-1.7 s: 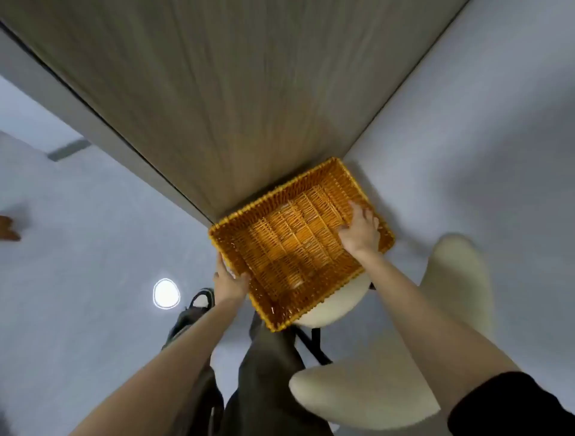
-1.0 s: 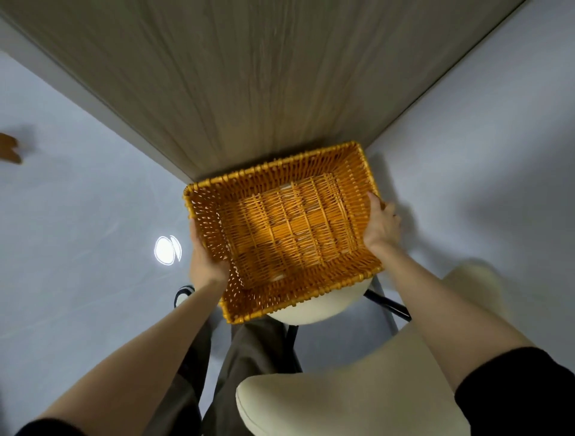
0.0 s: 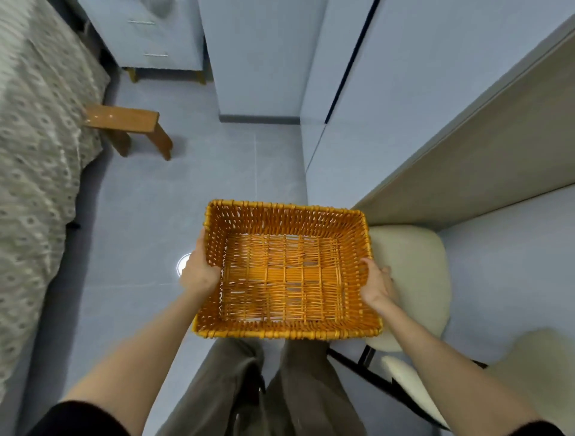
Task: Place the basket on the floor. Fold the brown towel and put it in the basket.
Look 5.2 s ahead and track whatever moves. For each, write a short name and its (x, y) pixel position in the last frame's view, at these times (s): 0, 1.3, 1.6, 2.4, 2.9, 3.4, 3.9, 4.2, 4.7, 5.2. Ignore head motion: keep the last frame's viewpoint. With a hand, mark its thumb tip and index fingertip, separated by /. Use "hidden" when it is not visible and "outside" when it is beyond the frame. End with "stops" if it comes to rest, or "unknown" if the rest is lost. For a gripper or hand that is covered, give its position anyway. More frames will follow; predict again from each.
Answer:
orange wicker basket: (286, 271) (215, 103) (228, 90) (254, 130) (254, 137) stops
left hand: (221, 258)/(204, 226) (146, 68)/(132, 33) (170, 51)/(163, 24) (215, 116)/(210, 100) (220, 126)/(216, 116) (221, 125)/(216, 117) (223, 79)/(220, 78) (204, 22)/(206, 25) outside outside
right hand: (363, 276)/(363, 257) (270, 90)/(274, 75) (278, 83)/(282, 69) (288, 123)/(291, 113) (281, 131)/(288, 123) (276, 130)/(285, 124) (260, 87)/(260, 80) (242, 38)/(240, 28) outside outside

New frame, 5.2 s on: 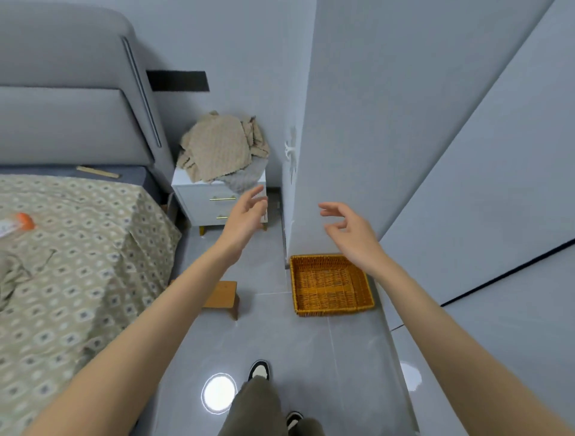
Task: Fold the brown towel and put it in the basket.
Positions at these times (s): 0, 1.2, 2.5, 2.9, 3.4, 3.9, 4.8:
brown textured towel: (218, 148) (218, 148) (218, 148) (218, 148) (215, 150) (208, 150) (202, 161)
left hand: (262, 198)/(261, 183) (190, 86)/(188, 75) (198, 110)/(200, 105) (207, 120)/(209, 114) (208, 123)/(210, 117) (194, 133)/(195, 130) (188, 131)/(189, 135)
right hand: (328, 223)/(319, 203) (237, 96)/(233, 86) (218, 115)/(217, 109) (220, 123)/(222, 118) (221, 125)/(221, 117) (225, 127)/(223, 125) (230, 140)/(231, 141)

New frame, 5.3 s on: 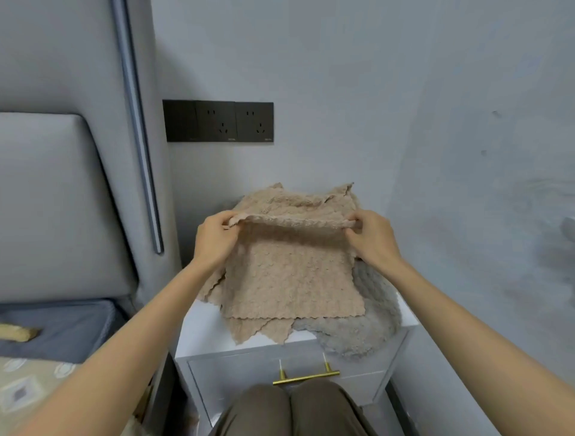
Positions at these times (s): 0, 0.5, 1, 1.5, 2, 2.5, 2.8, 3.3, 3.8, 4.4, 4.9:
brown textured towel: (292, 265) (288, 277) (291, 286) (300, 287) (355, 270) (357, 282) (354, 282) (350, 279) (356, 284) (359, 283) (361, 280)
left hand: (240, 220)/(247, 216) (225, 291)/(240, 279) (219, 283)/(227, 275) (252, 267)/(239, 278) (333, 294)/(331, 295) (322, 300)/(317, 310) (314, 292)/(318, 276) (317, 302)/(321, 295) (332, 298)/(322, 311) (345, 325)/(346, 307) (336, 298)/(337, 293)
right hand: (350, 228)/(345, 229) (344, 305)/(345, 307) (363, 296)/(359, 293) (352, 270)/(364, 277) (390, 215)/(381, 212) (348, 327)/(345, 307) (342, 333)/(344, 316) (357, 321)/(347, 313) (373, 310)/(380, 321) (374, 340)/(363, 318) (385, 309)/(382, 312)

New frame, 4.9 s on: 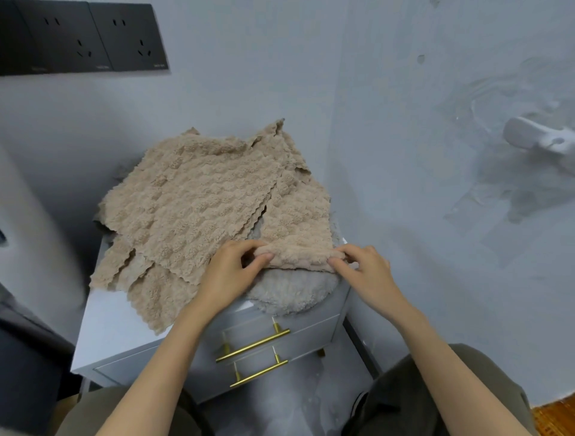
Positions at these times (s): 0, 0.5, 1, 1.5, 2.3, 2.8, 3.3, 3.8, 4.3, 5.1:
brown textured towel: (298, 229) (297, 228) (295, 224) (297, 227) (300, 241) (297, 238) (298, 237) (299, 258) (298, 257) (295, 265)
left hand: (272, 254)/(274, 249) (271, 246)/(263, 236) (271, 269)/(284, 246) (265, 250)/(275, 233) (274, 251)/(273, 240) (282, 274)/(289, 243) (270, 252)/(279, 231) (270, 259)/(258, 275) (272, 264)/(285, 250) (276, 244)/(278, 231)
right hand: (328, 257)/(326, 260) (327, 246)/(330, 239) (313, 267)/(300, 248) (332, 251)/(320, 235) (331, 252)/(337, 242) (316, 275)/(311, 249) (328, 253)/(326, 239) (326, 256)/(327, 257) (323, 260)/(313, 255) (314, 254)/(311, 245)

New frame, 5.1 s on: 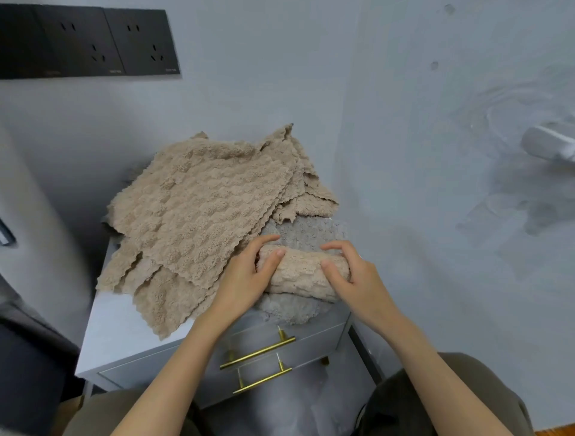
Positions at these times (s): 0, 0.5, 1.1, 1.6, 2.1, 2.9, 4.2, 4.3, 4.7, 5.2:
brown textured towel: (303, 272) (298, 280) (321, 232) (369, 278) (494, 391) outside outside outside outside outside
left hand: (283, 251)/(285, 237) (292, 301)/(285, 263) (296, 248)/(301, 243) (372, 248)/(376, 234) (525, 363)/(520, 348) outside outside outside outside outside
right hand: (322, 262)/(319, 252) (303, 306)/(312, 288) (341, 261)/(349, 231) (373, 325)/(382, 300) (500, 416)/(469, 370) outside outside outside outside outside

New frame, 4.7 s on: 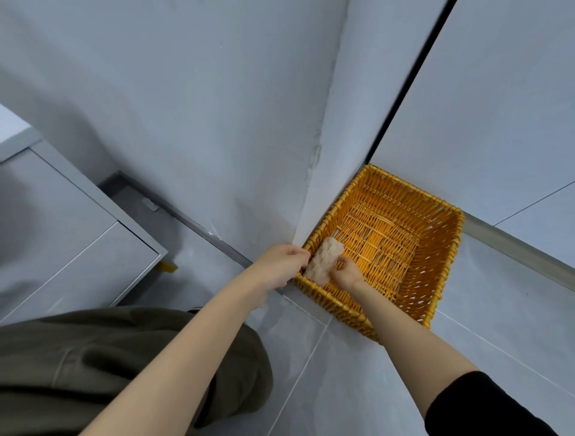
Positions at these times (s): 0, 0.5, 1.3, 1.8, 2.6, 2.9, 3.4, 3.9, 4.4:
left hand: (306, 252)/(311, 251) (287, 252)/(292, 246) unknown
right hand: (331, 270)/(340, 257) (335, 267)/(325, 257) outside outside outside outside outside outside outside

